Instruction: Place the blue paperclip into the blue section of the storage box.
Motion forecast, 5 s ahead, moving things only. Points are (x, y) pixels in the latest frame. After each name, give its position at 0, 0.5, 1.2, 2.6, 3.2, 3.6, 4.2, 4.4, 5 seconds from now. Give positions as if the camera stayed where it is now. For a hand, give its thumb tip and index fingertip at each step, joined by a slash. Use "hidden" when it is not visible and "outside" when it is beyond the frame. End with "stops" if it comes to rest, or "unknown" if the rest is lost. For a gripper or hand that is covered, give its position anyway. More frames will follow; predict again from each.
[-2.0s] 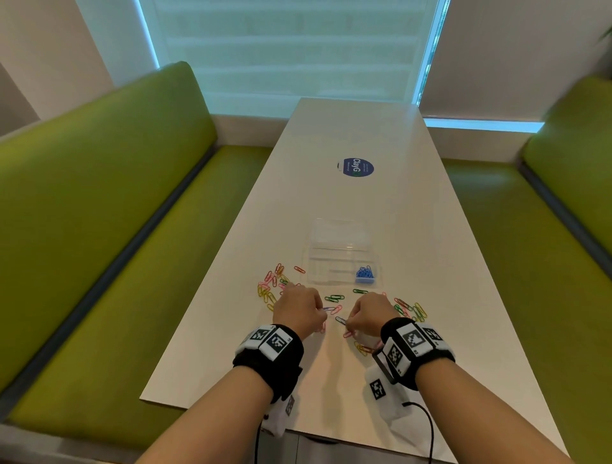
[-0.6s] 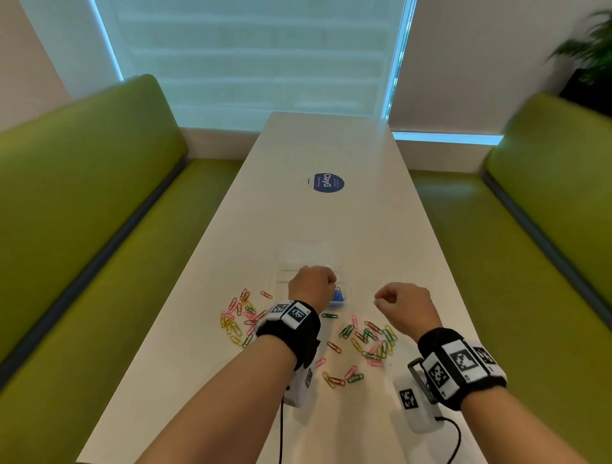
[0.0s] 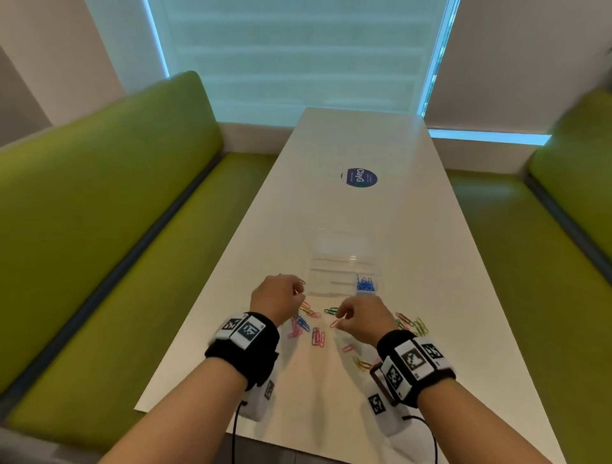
blue paperclip: hidden (319, 335) (328, 338) hidden (332, 312) (364, 275) hidden hidden hidden
blue paperclip: (302, 323) (302, 323) (302, 323) (302, 323) (302, 323) (302, 323) (308, 321) (308, 325) (329, 309)
left hand: (302, 288)/(302, 285) (300, 317)/(301, 308) (321, 339)/(319, 319) (313, 330)/(316, 322) (325, 304)/(327, 303) (290, 295)/(292, 289) (305, 321)/(301, 312) (303, 326)/(300, 322) (324, 310)/(323, 296)
right hand: (335, 320)/(335, 315) (320, 346)/(327, 339) (341, 347)/(326, 344) (330, 336)/(323, 328) (328, 314)/(333, 322) (367, 281)/(370, 288) (368, 279)/(366, 284) (365, 285)/(363, 289) (333, 304)/(333, 305)

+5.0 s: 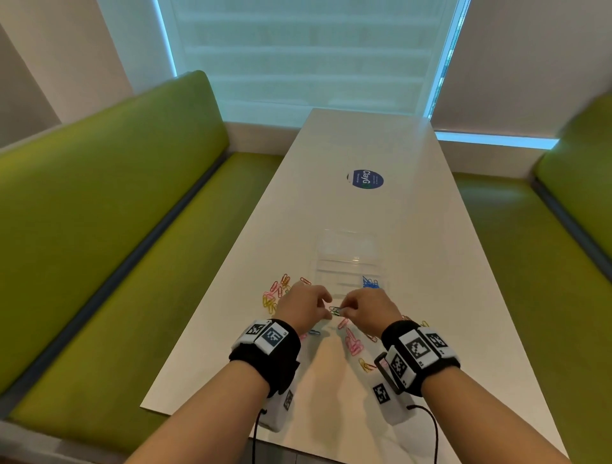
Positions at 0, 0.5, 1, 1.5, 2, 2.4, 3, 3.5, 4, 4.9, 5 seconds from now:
blue paperclip: (336, 310) (374, 281) hidden hidden hidden hidden hidden hidden hidden hidden hidden
green paperclip: hidden hidden hidden (383, 323) (383, 323) (382, 326) (387, 331) (354, 279) (353, 281) stops
left hand: (331, 311)/(329, 297) (313, 328)/(314, 314) (337, 312)/(335, 310) (335, 304)/(339, 295) (360, 323)/(359, 315) (373, 324)/(370, 317) (376, 325)/(379, 323) (346, 272)/(344, 275) (367, 287)/(367, 282) (344, 272)/(340, 275) (345, 273)/(340, 275)
right hand: (340, 305)/(339, 307) (380, 279)/(377, 280) (354, 305)/(353, 300) (385, 279)/(378, 283) (393, 318)/(386, 311) (390, 325)/(388, 322) (394, 331)/(390, 327) (386, 325)/(393, 328) (384, 316)/(387, 318) (376, 307)/(370, 302) (376, 306)/(369, 302)

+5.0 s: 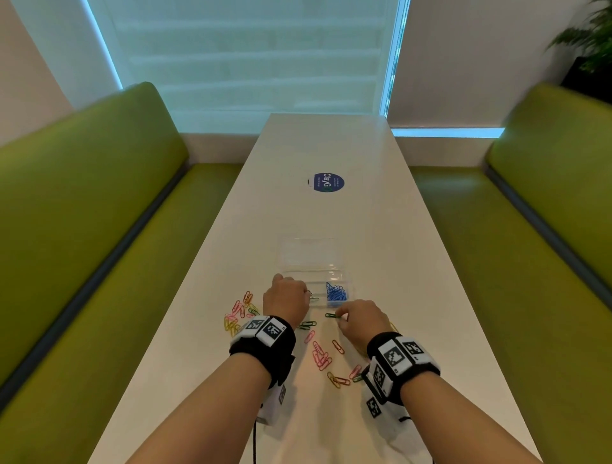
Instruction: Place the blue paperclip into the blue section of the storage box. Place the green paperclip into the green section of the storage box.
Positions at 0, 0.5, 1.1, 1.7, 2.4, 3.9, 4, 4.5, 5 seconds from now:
green paperclip: (332, 316) (333, 317) (354, 326) (325, 304) hidden hidden hidden hidden hidden
green paperclip: hidden hidden hidden hidden (308, 327) (306, 326) (306, 329) (309, 305) (312, 283)
left hand: (307, 284)/(303, 286) (326, 303)/(328, 294) (348, 316)/(347, 316) (319, 296)/(318, 296) (302, 287)/(303, 284) (297, 321)/(302, 322) (294, 327)/(301, 335) (310, 337)/(310, 339) (303, 280)/(307, 277)
right hand: (341, 314)/(334, 310) (338, 314)/(338, 319) (374, 348)/(372, 342) (372, 360)/(377, 354) (372, 328)/(364, 327) (379, 319)/(374, 314) (379, 321)/(375, 317) (374, 330)/(374, 328) (370, 328)/(371, 328)

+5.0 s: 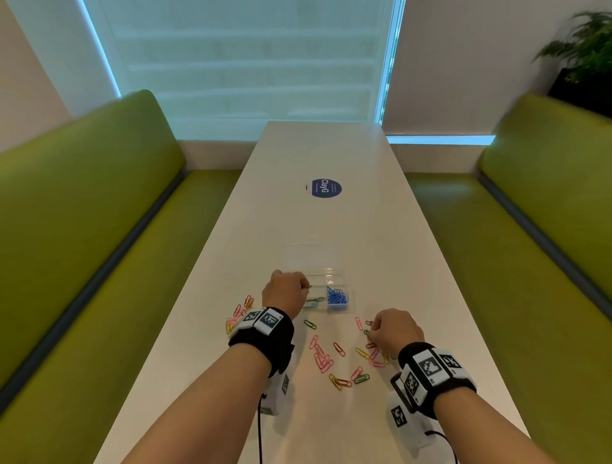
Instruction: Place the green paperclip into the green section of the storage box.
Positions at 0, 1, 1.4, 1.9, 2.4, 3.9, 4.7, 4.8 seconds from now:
left hand: (304, 283)/(308, 280) (303, 289)/(306, 284) (298, 293)/(300, 286) (318, 333)/(313, 328) (316, 341)/(312, 344) (297, 331)/(303, 326) (280, 293)/(285, 288) (276, 291)/(282, 284)
right hand: (370, 330)/(371, 330) (346, 299)/(340, 301) (325, 288)/(317, 286) (350, 318)/(346, 315) (354, 335)/(351, 331) (336, 366)/(336, 371) (329, 318)/(325, 318) (326, 311)/(320, 311)

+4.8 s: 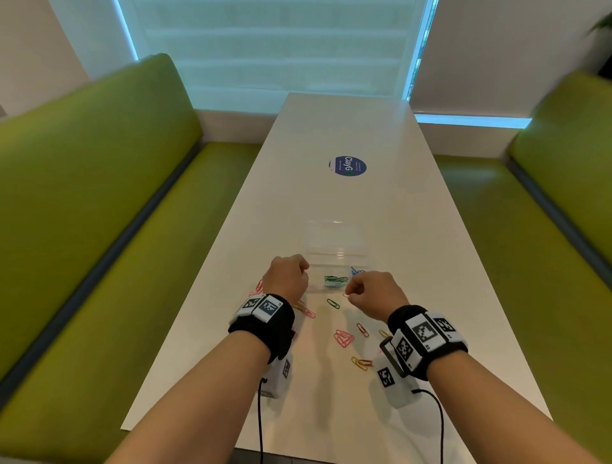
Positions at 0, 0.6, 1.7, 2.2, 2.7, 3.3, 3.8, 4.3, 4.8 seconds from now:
pink paperclip: hidden hidden hidden hidden hidden (383, 332) (376, 305) (341, 291) (310, 279)
left hand: (301, 269)/(307, 262) (280, 274)/(285, 269) (345, 340)/(345, 341) (348, 329)/(349, 328) (348, 324)/(350, 323) (343, 313)/(347, 310) (311, 265)/(313, 261) (296, 260)/(297, 255) (291, 267)/(291, 263)
right hand: (351, 292)/(345, 292) (323, 268)/(316, 264) (387, 319)/(380, 315) (380, 354)/(378, 342) (384, 358)/(387, 356) (388, 336)/(392, 337) (380, 310)/(382, 311) (338, 280)/(341, 284) (319, 272)/(319, 273)

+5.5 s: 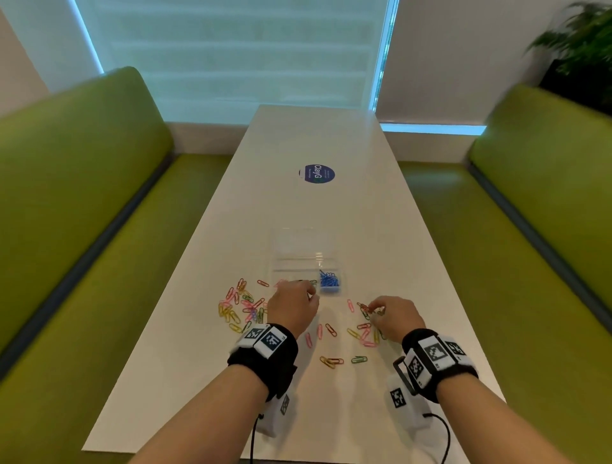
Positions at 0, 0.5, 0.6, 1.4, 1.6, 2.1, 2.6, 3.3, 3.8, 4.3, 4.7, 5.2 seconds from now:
pink paperclip: hidden hidden hidden hidden hidden (367, 347) (367, 342) (325, 298) (286, 282) hidden hidden hidden
left hand: (315, 289)/(313, 286) (343, 311)/(349, 300) (350, 318)/(360, 308) (363, 327)/(362, 320) (364, 326)/(363, 325) (348, 308)/(348, 311) (335, 303)/(337, 305) (280, 270)/(285, 268) (250, 274)/(250, 269) (298, 298)/(298, 294) (322, 324)/(314, 318) (318, 323)/(312, 326)
right hand: (370, 312)/(366, 308) (373, 321)/(362, 314) (373, 324)/(360, 319) (370, 332)/(369, 332) (374, 333)/(371, 334) (366, 348)/(369, 346) (368, 339)/(371, 342) (333, 296)/(331, 300) (293, 273)/(292, 277) (332, 285)/(328, 288) (368, 314)/(367, 313) (369, 314)/(367, 312)

